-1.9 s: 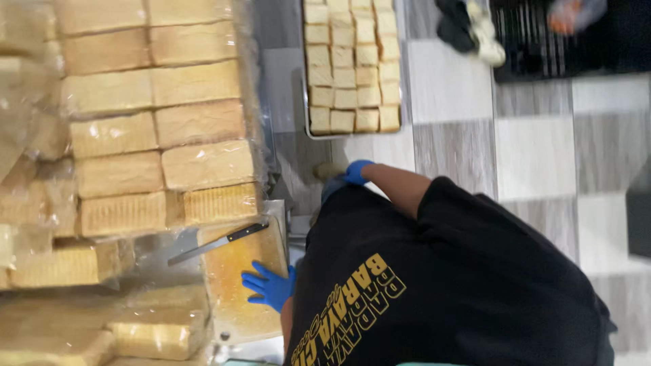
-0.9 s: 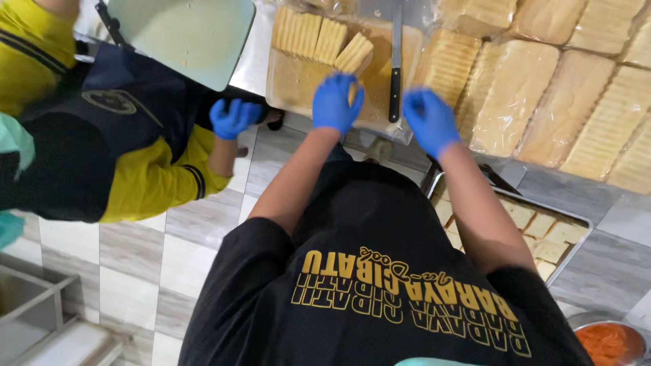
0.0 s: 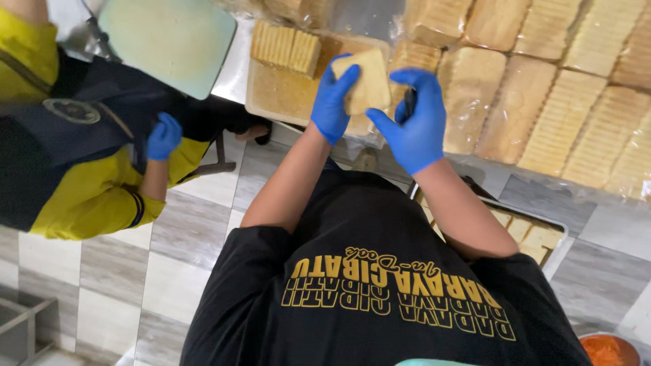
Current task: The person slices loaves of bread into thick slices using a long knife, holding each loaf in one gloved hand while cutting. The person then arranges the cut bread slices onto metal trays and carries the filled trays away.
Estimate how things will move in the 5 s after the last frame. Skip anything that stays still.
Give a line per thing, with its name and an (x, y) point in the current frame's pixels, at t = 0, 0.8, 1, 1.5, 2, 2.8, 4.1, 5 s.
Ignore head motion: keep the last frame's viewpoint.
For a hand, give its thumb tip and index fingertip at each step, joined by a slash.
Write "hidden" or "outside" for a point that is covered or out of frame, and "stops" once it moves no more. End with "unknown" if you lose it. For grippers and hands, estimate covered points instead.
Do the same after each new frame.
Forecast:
long black-handled knife: (409, 100) (446, 70) (428, 73) (363, 69) (375, 83) (397, 116) (476, 60) (456, 79)
thick bread slice: (363, 81) (352, 64) (350, 67) (355, 71) (357, 84) (375, 124) (354, 95) (357, 88)
thick bread slice: (304, 53) (304, 53) (304, 53) (304, 53) (304, 53) (304, 53) (304, 53) (328, 58)
left hand: (352, 65)/(358, 51) (326, 66)/(351, 42) (304, 58)/(349, 37) (306, 61)/(357, 39) (324, 78)/(359, 47) (383, 142)/(392, 83) (374, 72)/(356, 66) (320, 45)/(317, 33)
right hand: (375, 112)/(398, 86) (457, 105)/(416, 118) (429, 120)/(405, 122) (394, 151)/(392, 147) (401, 150)/(397, 144) (416, 163)/(418, 149) (453, 122)/(434, 125) (442, 138)/(426, 137)

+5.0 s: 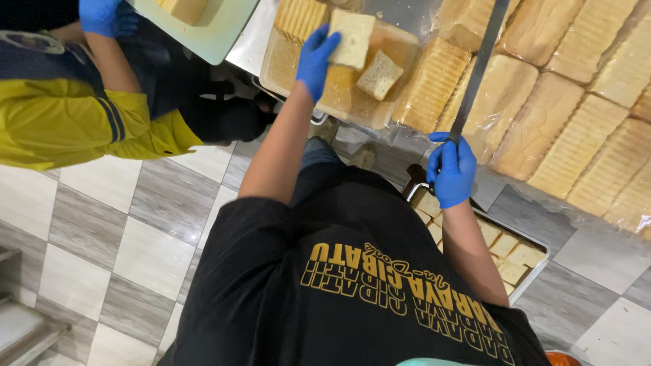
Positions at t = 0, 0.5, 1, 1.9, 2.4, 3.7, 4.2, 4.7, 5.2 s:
long black-handled knife: (475, 81) (472, 51) (442, 46) (420, 72) (419, 73) (411, 80) (420, 109) (386, 40) (527, 113)
thick bread slice: (349, 39) (406, 84) (385, 61) (390, 82) (399, 113) (418, 143) (423, 151) (396, 92) (399, 80)
left hand: (342, 24)/(339, 11) (362, 65)/(386, 48) (366, 45)/(388, 28) (369, 54)/(378, 10) (375, 71)/(407, 40) (404, 132)/(428, 66) (425, 164)/(445, 92) (392, 68)/(411, 26) (425, 76)/(403, 47)
right hand: (450, 139)/(434, 137) (418, 100)/(426, 88) (434, 106)/(433, 92) (425, 144)/(421, 132) (424, 151)/(420, 140) (414, 170)/(425, 167) (418, 167)/(417, 141) (404, 139)/(403, 134) (488, 159)/(479, 151)

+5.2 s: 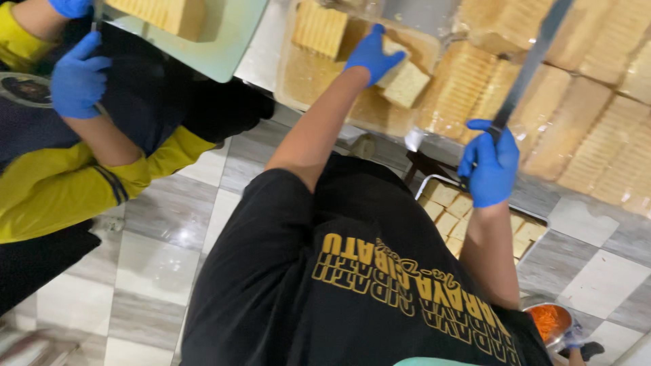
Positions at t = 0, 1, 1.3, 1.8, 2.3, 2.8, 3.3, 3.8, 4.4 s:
long black-handled knife: (523, 81) (477, 81) (447, 42) (460, 13) (404, 41) (430, 41) (434, 44) (431, 51) (440, 54)
thick bread slice: (392, 56) (372, 45) stops
thick bread slice: (329, 30) (344, 49) (388, 59) (393, 42) (380, 27) (407, 53) (414, 61) (429, 69) (462, 96)
left hand: (412, 46)/(387, 16) (317, 44)/(329, 23) (351, 56)/(361, 21) (363, 28)/(402, 12) (345, 16)/outside (400, 58)/(410, 10) (420, 77)/(418, 21) (445, 108)/(426, 11) (468, 128)/(463, 45)
right hand: (484, 133)/(474, 125) (438, 129)/(430, 119) (402, 95)/(421, 63) (437, 47)/(441, 34) (418, 119)/(420, 114) (429, 115)/(431, 115) (438, 133)/(441, 130) (446, 136)/(450, 128) (443, 136)/(444, 126)

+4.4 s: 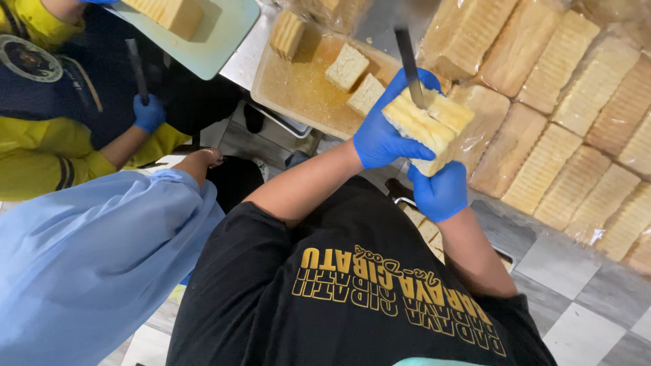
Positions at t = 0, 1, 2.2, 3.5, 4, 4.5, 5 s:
long black-handled knife: (415, 91) (479, 111) (451, 86) (415, 105) (423, 113) (440, 121) (439, 142)
thick bread slice: (429, 127) (370, 96) hidden hidden hidden (386, 100) (386, 100)
thick bread end slice: (287, 36) (287, 36) (379, 98) (403, 96) (426, 119) (440, 151) (462, 183)
left hand: (432, 156)/(431, 82) (384, 86)/(367, 64) (353, 84)/(390, 79) (368, 68)/(402, 61) (397, 100)/(412, 65) (429, 157)/(435, 101) (436, 196)/(456, 136)
right hand: (415, 166)/(416, 157) (446, 154)/(447, 131) (412, 151)/(419, 127) (413, 173)/(415, 170) (416, 179)/(416, 175) (420, 185)/(427, 178) (423, 192)/(424, 173)

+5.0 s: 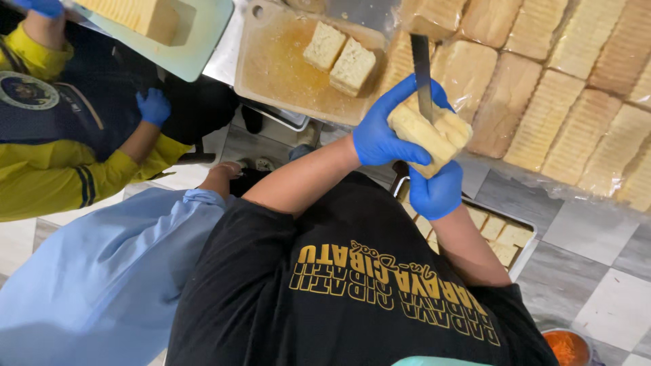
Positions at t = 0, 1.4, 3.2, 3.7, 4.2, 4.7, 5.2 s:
long black-handled knife: (425, 107) (380, 62) hidden hidden hidden hidden hidden
thick bread slice: (353, 66) (353, 66) hidden hidden (535, 304) hidden hidden
thick bread end slice: (430, 134) (309, 74) (335, 186) (325, 188) (350, 198) (396, 256) (428, 269)
left hand: (427, 163)/(439, 95) (294, 56)/(309, 47) (347, 178)/(348, 178) (338, 181)/(337, 178) (360, 194)/(360, 190) (384, 236)/(403, 220) (344, 97)/(329, 44)
right hand: (417, 163)/(415, 143) (376, 104)/(386, 86) unknown

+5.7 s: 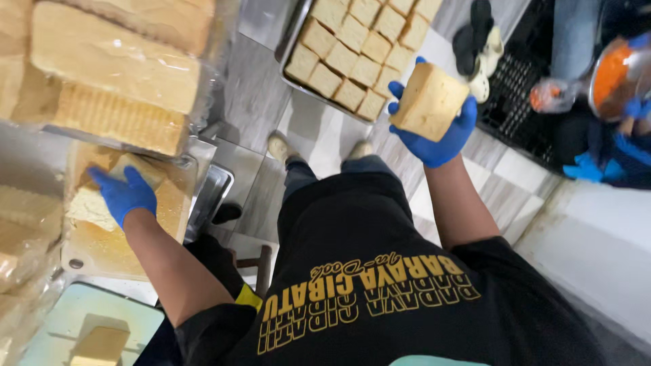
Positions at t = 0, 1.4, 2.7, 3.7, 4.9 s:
metal tray of bread slices: (361, 43) (361, 43) (361, 43) (361, 43) (375, 24)
thick bread slice: (139, 173) (384, 156) outside outside outside
thick bread end slice: (431, 101) outside hidden hidden hidden
left hand: (133, 170)/(80, 169) (380, 159)/(368, 162) (418, 40)/outside (365, 55)/(335, 59) (332, 115)/(331, 120)
right hand: (475, 101)/(424, 67) outside outside outside outside

